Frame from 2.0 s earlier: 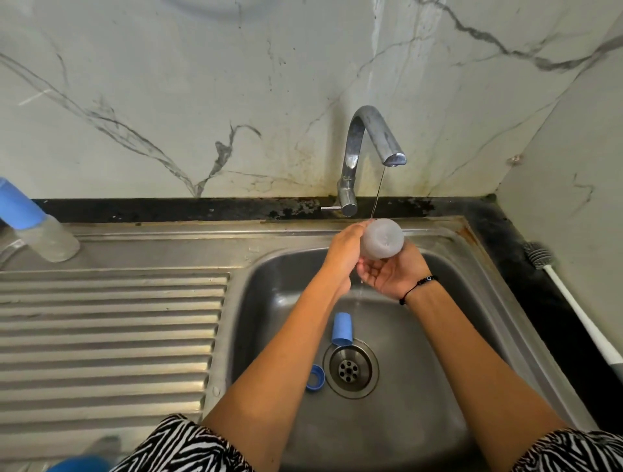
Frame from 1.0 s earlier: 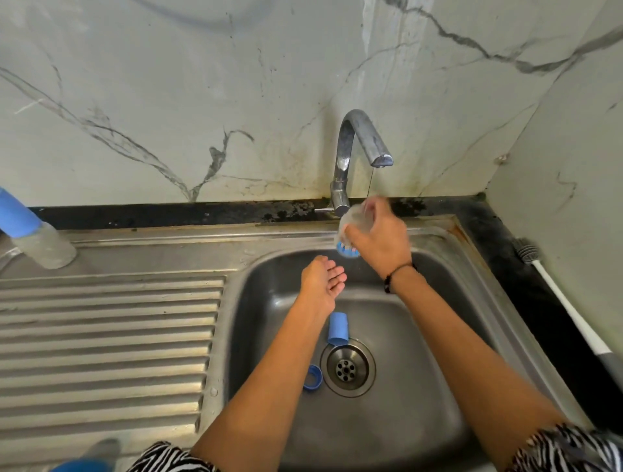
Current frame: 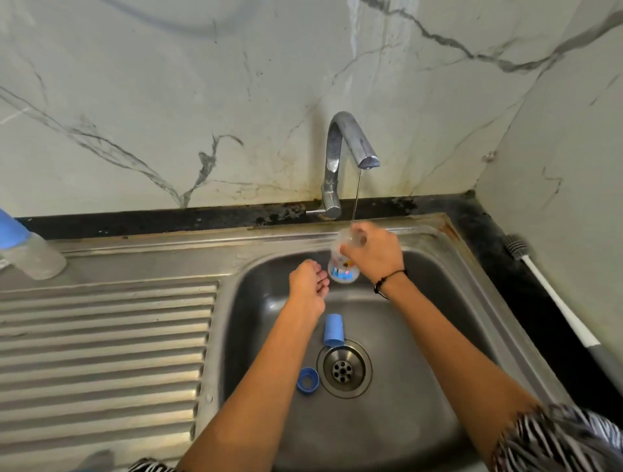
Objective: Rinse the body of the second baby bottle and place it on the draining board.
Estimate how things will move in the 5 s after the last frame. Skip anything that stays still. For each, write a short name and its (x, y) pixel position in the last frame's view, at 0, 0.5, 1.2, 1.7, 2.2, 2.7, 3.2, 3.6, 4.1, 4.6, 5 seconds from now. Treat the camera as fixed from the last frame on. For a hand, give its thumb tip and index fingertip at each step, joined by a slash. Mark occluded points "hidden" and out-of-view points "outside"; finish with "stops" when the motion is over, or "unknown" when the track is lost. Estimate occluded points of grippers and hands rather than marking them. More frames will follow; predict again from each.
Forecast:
clear baby bottle with colorful print: (346, 257) (344, 256) (346, 229) (343, 262) (344, 255) (343, 251) (340, 263) (333, 253) (340, 249) (346, 247) (341, 257)
left hand: (319, 270)/(325, 269) (314, 269)/(321, 267) (316, 260)/(325, 261) (315, 260)/(322, 259) (317, 260)/(324, 259) (316, 262)/(322, 261) (317, 265)/(323, 263) (309, 240)/(320, 237) (319, 250)/(327, 246) (331, 253)/(340, 258) (336, 247)/(330, 233)
right hand: (341, 247)/(348, 230) (347, 244)/(345, 231) (346, 220)/(356, 199) (345, 247)/(350, 229) (343, 242)/(351, 223) (340, 240)/(350, 222) (339, 246)/(346, 234) (342, 244)/(336, 257) (356, 227)/(347, 235) (348, 234)/(352, 216) (350, 283)/(352, 257)

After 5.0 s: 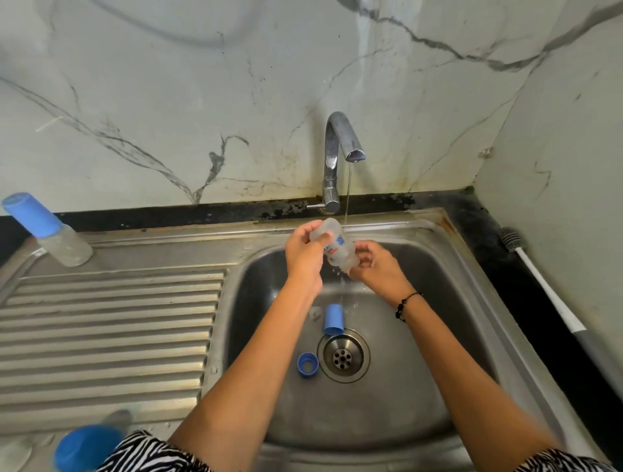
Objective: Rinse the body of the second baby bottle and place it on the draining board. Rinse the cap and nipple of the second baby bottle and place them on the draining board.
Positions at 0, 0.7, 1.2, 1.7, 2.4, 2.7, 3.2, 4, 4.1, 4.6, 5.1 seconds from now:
clear baby bottle with colorful print: (335, 245) (320, 266) (186, 338) outside outside outside outside outside outside outside hidden
left hand: (330, 236)/(325, 223) (312, 285)/(299, 242) (162, 381)/(150, 324) outside outside outside outside (83, 358)/(106, 347) (177, 365)/(193, 355) (292, 360)/(321, 355) (285, 351)/(300, 350)
right hand: (344, 270)/(347, 247) (308, 294)/(328, 257) (171, 381)/(200, 321) outside outside outside outside (110, 377)/(134, 331) (196, 380)/(210, 338) (351, 365)/(345, 350) (304, 372)/(307, 370)

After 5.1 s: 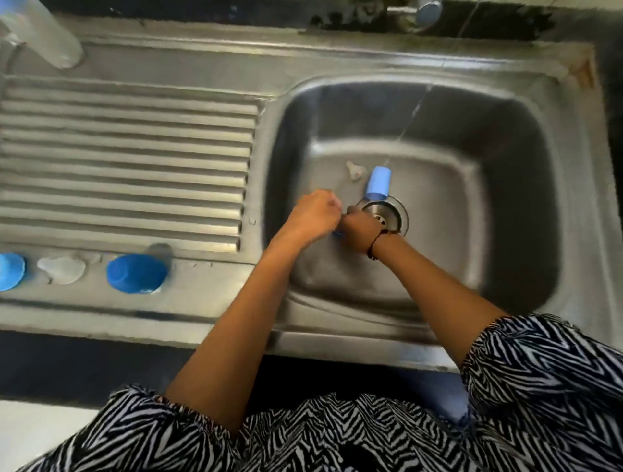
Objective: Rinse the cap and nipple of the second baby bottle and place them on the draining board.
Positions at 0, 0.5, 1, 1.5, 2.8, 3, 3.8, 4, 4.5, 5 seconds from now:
small blue bottle screw ring: (338, 230) (382, 141) (450, 51) hidden outside outside (465, 15) (458, 23) (472, 43) (442, 40)
left hand: (329, 213)/(343, 214) (367, 158)/(382, 131) (440, 37)/(447, 49) outside/(482, 14) outside outside outside/(472, 27) (440, 16)/(462, 39) (466, 36)/(482, 53) (427, 32)/(452, 39)
right hand: (339, 232)/(341, 231) (380, 150)/(380, 150) (445, 72)/(441, 49) (486, 20)/(478, 20) outside outside (464, 28)/(449, 32) (480, 55)/(456, 29) (497, 79)/(486, 31) (452, 85)/(430, 60)

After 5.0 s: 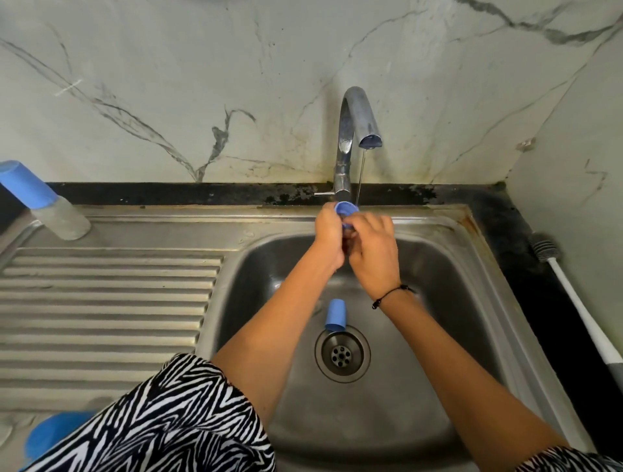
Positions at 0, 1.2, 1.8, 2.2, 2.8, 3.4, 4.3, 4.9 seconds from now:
small blue bottle screw ring: (347, 213) (351, 232) (356, 233) (353, 235) (353, 230) (352, 225) (349, 224) (356, 217)
left hand: (339, 208)/(353, 212) (340, 213)/(363, 231) (359, 229)/(366, 233) (353, 233)/(360, 233) (338, 212)/(354, 218) (311, 204)/(331, 204) (336, 214)/(356, 218) (347, 215)/(357, 219)
right hand: (358, 241)/(342, 225) (341, 243)/(344, 214) (347, 239)/(357, 207) (349, 240)/(355, 211) (346, 206)/(344, 191) (357, 206)/(345, 204) (332, 231)/(339, 191) (350, 221)/(356, 197)

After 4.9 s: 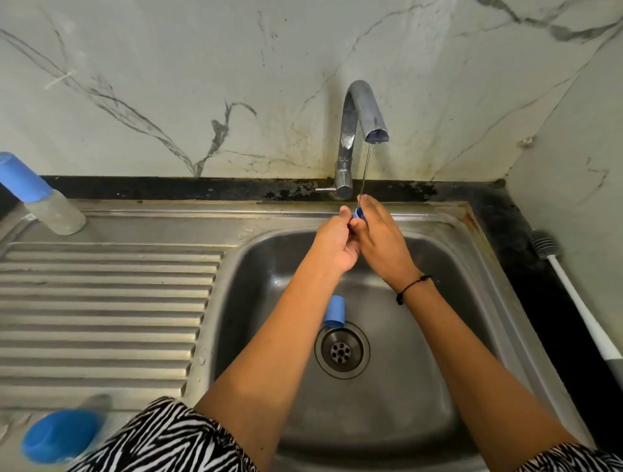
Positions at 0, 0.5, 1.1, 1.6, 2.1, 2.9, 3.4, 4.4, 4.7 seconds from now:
small blue bottle screw ring: (358, 213) (347, 219) (361, 215) (353, 220) (355, 218) (341, 258) (281, 328) outside outside
left hand: (349, 211)/(359, 215) (338, 238)/(356, 236) (332, 252)/(353, 255) (337, 251)/(361, 252) (342, 251)/(363, 250) (322, 270)/(335, 252) (233, 329)/(256, 311) outside outside
right hand: (352, 217)/(358, 193) (353, 200)/(340, 205) (367, 199)/(347, 199) (352, 192)/(338, 217) (346, 222)/(344, 200) (333, 261)/(327, 247) (266, 310)/(285, 329) outside outside

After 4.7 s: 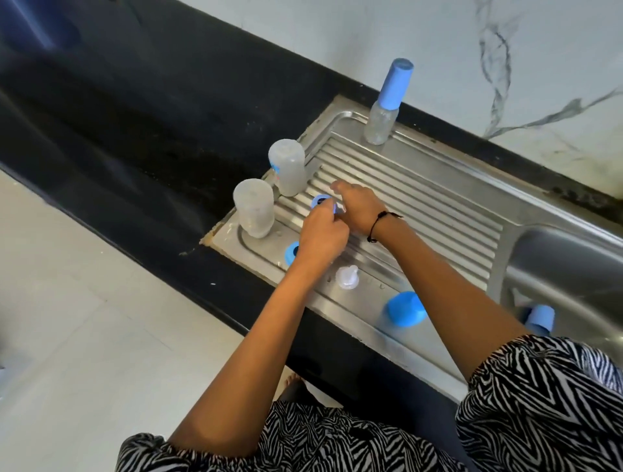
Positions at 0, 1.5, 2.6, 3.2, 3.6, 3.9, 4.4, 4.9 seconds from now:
small blue bottle screw ring: (323, 203) hidden hidden hidden (422, 220) stops
clear silicone bottle nipple: (521, 300) hidden outside outside outside outside outside outside
left hand: (332, 226)/(345, 216) (540, 306)/(555, 309) outside outside outside outside outside outside
right hand: (333, 211)/(333, 187) (516, 295)/(511, 291) outside outside outside outside outside outside

